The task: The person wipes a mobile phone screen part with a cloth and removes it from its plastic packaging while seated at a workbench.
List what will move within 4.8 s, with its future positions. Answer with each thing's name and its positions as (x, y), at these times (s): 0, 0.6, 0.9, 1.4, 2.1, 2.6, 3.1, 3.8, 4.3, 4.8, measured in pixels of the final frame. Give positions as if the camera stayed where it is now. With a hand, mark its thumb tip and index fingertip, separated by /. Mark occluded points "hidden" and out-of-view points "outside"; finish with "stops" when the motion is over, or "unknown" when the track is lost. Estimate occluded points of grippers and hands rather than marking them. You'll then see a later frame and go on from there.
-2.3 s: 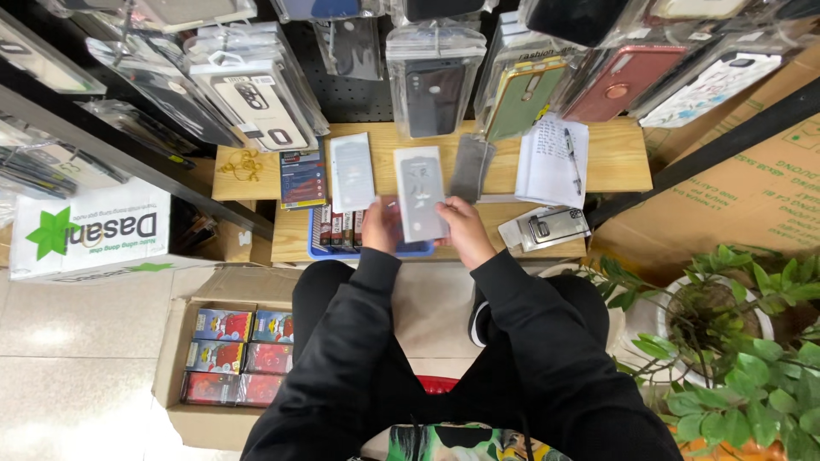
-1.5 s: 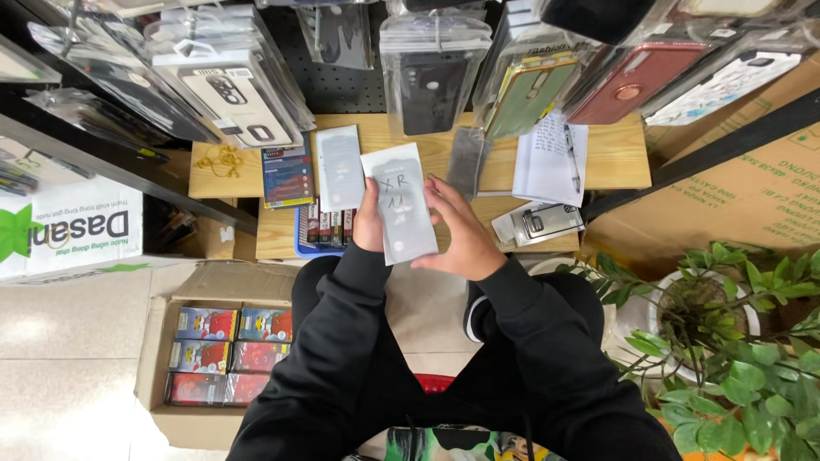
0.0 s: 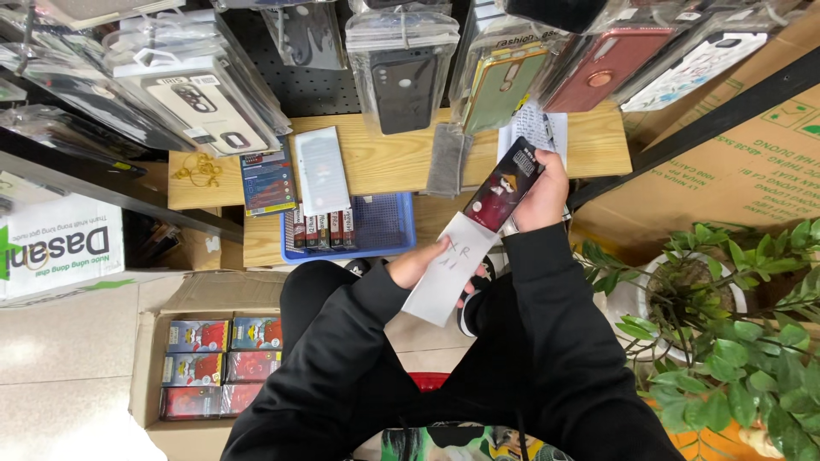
white paper sleeve marked XR 11: (448, 270) (440, 274) (433, 280) (424, 288) (369, 265) (393, 274) (395, 277) (402, 283) (406, 284) (407, 278)
glass screen protector with printed backing: (505, 186) (508, 181) (451, 215) (429, 231) (380, 205) (399, 217) (401, 219) (414, 230) (417, 234) (411, 222)
left hand: (453, 237)/(483, 260) (444, 229)/(473, 230) (425, 206)/(468, 213) (403, 195)/(450, 203) (346, 183)/(399, 173) (376, 184)/(416, 182) (380, 193)/(419, 192) (389, 197)/(410, 196) (398, 201)/(420, 196) (380, 194)/(411, 187)
right hand: (534, 152)/(530, 154) (543, 152)/(537, 152) (474, 171)/(477, 178) (461, 189)/(450, 163) (389, 274)/(365, 238) (404, 256)/(380, 220) (410, 255)/(394, 207) (413, 238)/(394, 200) (412, 239)/(400, 191) (425, 212)/(432, 162)

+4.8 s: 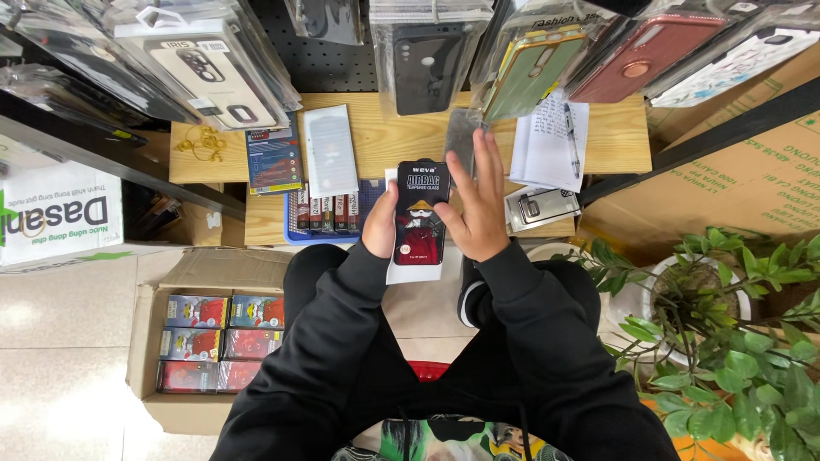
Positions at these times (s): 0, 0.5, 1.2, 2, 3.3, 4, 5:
white paper sleeve marked XR 11: (413, 270) (412, 271) (388, 244) (387, 242) (383, 235) (380, 222) (398, 265)
glass screen protector with printed backing: (420, 213) (410, 214) (370, 189) (379, 186) (374, 184) (389, 191) (398, 205)
left hand: (390, 181)/(423, 176) (390, 173)/(413, 176) (349, 166)/(386, 160) (340, 161)/(353, 133) (332, 163)/(357, 135) (356, 165)/(366, 139) (369, 175)/(395, 142)
right hand: (437, 204)/(448, 152) (438, 238)/(427, 179) (417, 288)/(392, 241) (407, 283)/(387, 241) (425, 256)/(409, 221) (409, 279)/(388, 243) (418, 260)/(396, 213)

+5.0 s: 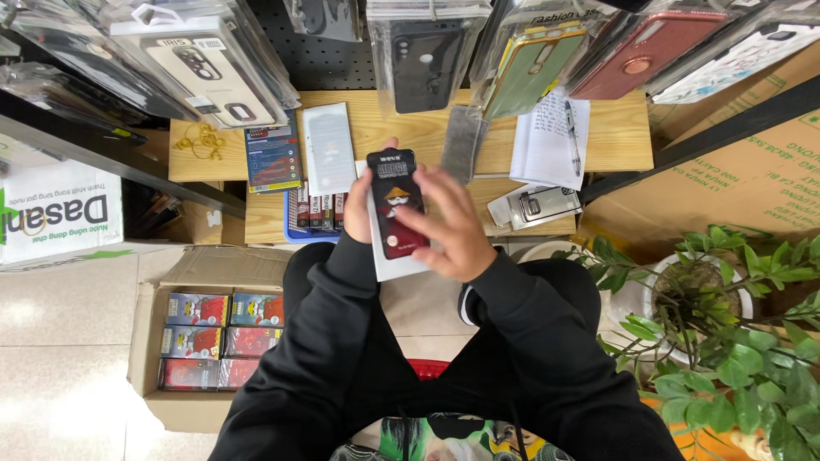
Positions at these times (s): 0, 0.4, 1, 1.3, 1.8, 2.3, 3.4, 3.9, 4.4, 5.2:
white paper sleeve marked XR 11: (397, 264) (391, 272) (397, 273) (381, 265) (399, 282) (405, 279) (382, 266) (379, 251) (414, 266) (416, 265)
glass screen protector with printed backing: (397, 204) (396, 210) (406, 213) (387, 203) (421, 231) (419, 224) (390, 203) (366, 187) (422, 210) (417, 210)
left hand: (368, 173)/(394, 140) (369, 176)/(403, 146) (379, 171)/(419, 151) (354, 167)/(392, 140) (417, 173)/(447, 186) (400, 174)/(434, 177) (356, 168)/(388, 142) (318, 155)/(368, 139) (393, 174)/(421, 172) (391, 164)/(407, 173)
right hand: (417, 259)/(395, 211) (399, 264)/(375, 227) (422, 239)/(416, 185) (384, 275)/(363, 236) (426, 220)/(416, 176) (424, 219)/(416, 172) (390, 268)/(371, 229) (400, 254)/(380, 217) (431, 204)/(435, 157) (425, 211)/(432, 161)

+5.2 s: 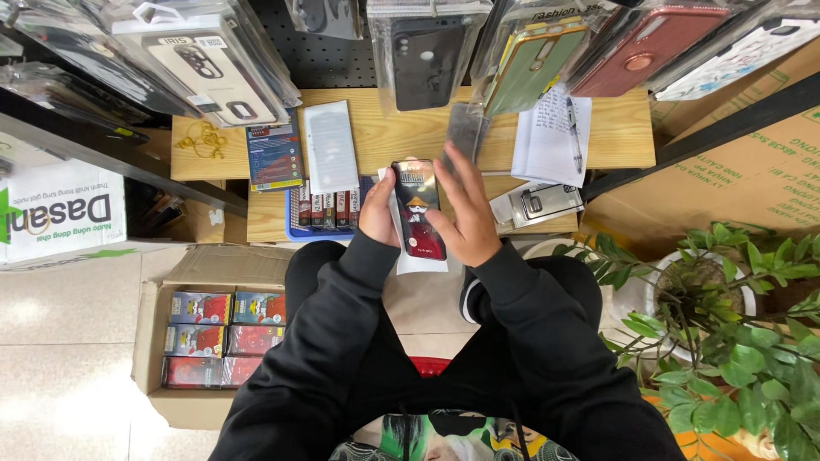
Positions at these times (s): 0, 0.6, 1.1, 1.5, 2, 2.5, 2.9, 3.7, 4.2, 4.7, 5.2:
white paper sleeve marked XR 11: (418, 264) (390, 240) (381, 239) (384, 229) (383, 228) (380, 219) (384, 210) (428, 215) (429, 217) (417, 213) (413, 205)
glass screen protector with printed backing: (419, 209) (369, 181) (364, 180) (371, 178) (367, 177) (376, 179) (391, 185) (441, 207) (445, 192) (476, 201) (489, 202)
left hand: (393, 162)/(409, 172) (334, 156)/(369, 150) (317, 152)/(330, 122) (326, 155)/(339, 126) (316, 153)/(337, 126) (328, 152)/(342, 131) (362, 160)/(368, 136) (452, 223)/(424, 155) (452, 218)/(431, 165) (397, 176)/(408, 180) (397, 175)/(393, 178)
right hand: (427, 210)/(433, 160) (418, 248)/(402, 212) (426, 250)/(407, 221) (406, 269)/(387, 232) (428, 243)/(413, 207) (412, 263)/(397, 229) (416, 256)/(395, 222) (447, 204)/(431, 167) (444, 205)/(444, 159) (512, 160)/(467, 143) (535, 158)/(481, 145)

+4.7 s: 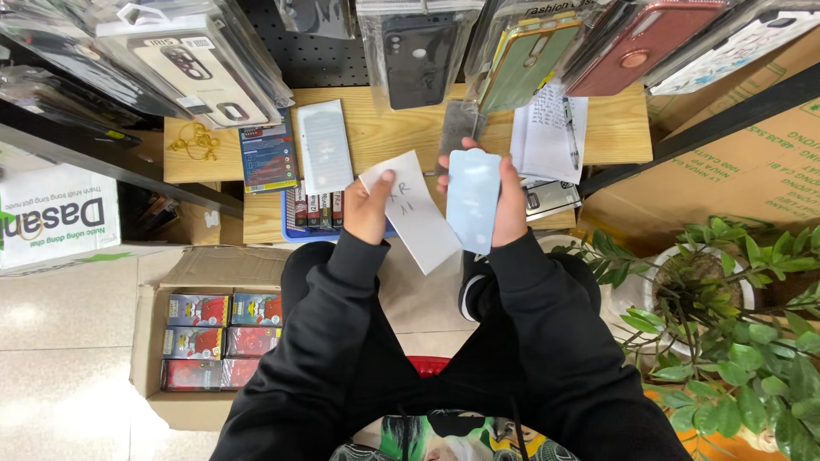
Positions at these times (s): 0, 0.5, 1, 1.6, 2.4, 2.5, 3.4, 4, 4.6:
white paper sleeve marked XR 11: (413, 213) (409, 205) (401, 197) (406, 205) (413, 218) (413, 203) (416, 206) (421, 213) (414, 222)
glass screen protector with printed backing: (471, 200) (486, 201) (488, 198) (486, 197) (485, 169) (481, 168) (471, 177) (459, 189) (428, 200)
left hand: (392, 175)/(403, 179) (392, 175)/(389, 177) (380, 168)/(377, 175) (396, 177)/(387, 182) (417, 192)/(416, 191) (419, 195)/(419, 192) (424, 201)/(422, 200) (435, 206)/(436, 205) (424, 192)/(419, 191)
right hand: (508, 158)/(462, 142) (531, 156)/(476, 143) (535, 152)/(482, 142) (532, 152)/(480, 141) (551, 145)/(529, 125) (547, 145)/(528, 130) (532, 148)/(517, 140) (481, 162)/(501, 143) (423, 209)/(418, 172)

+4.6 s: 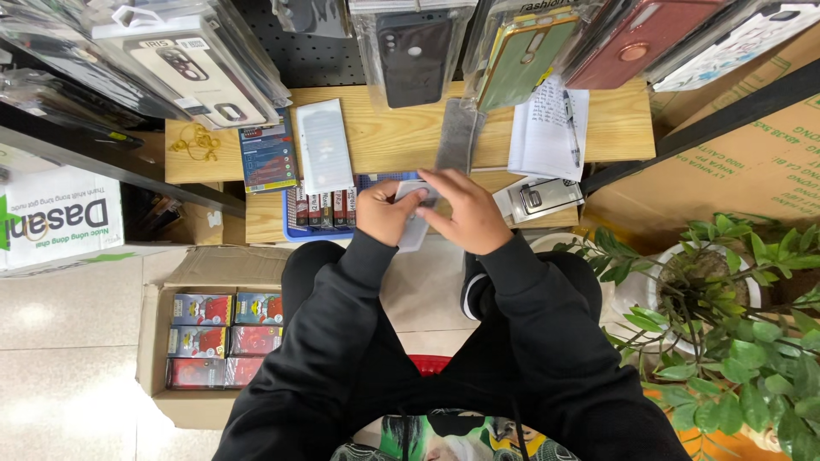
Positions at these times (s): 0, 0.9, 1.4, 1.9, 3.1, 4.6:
white paper sleeve marked XR 11: (413, 220) (420, 230) (416, 182) (429, 181) (415, 176) (416, 148)
left hand: (423, 191)/(418, 189) (434, 194)/(425, 191) (367, 171)/(361, 162) (419, 191)/(394, 178) (376, 169)/(367, 163) (376, 176)/(374, 168)
right hand: (421, 208)/(416, 170) (438, 193)/(430, 195) (433, 190)/(444, 189) (428, 186)/(466, 169) (447, 170)/(447, 171) (446, 154)/(441, 159)

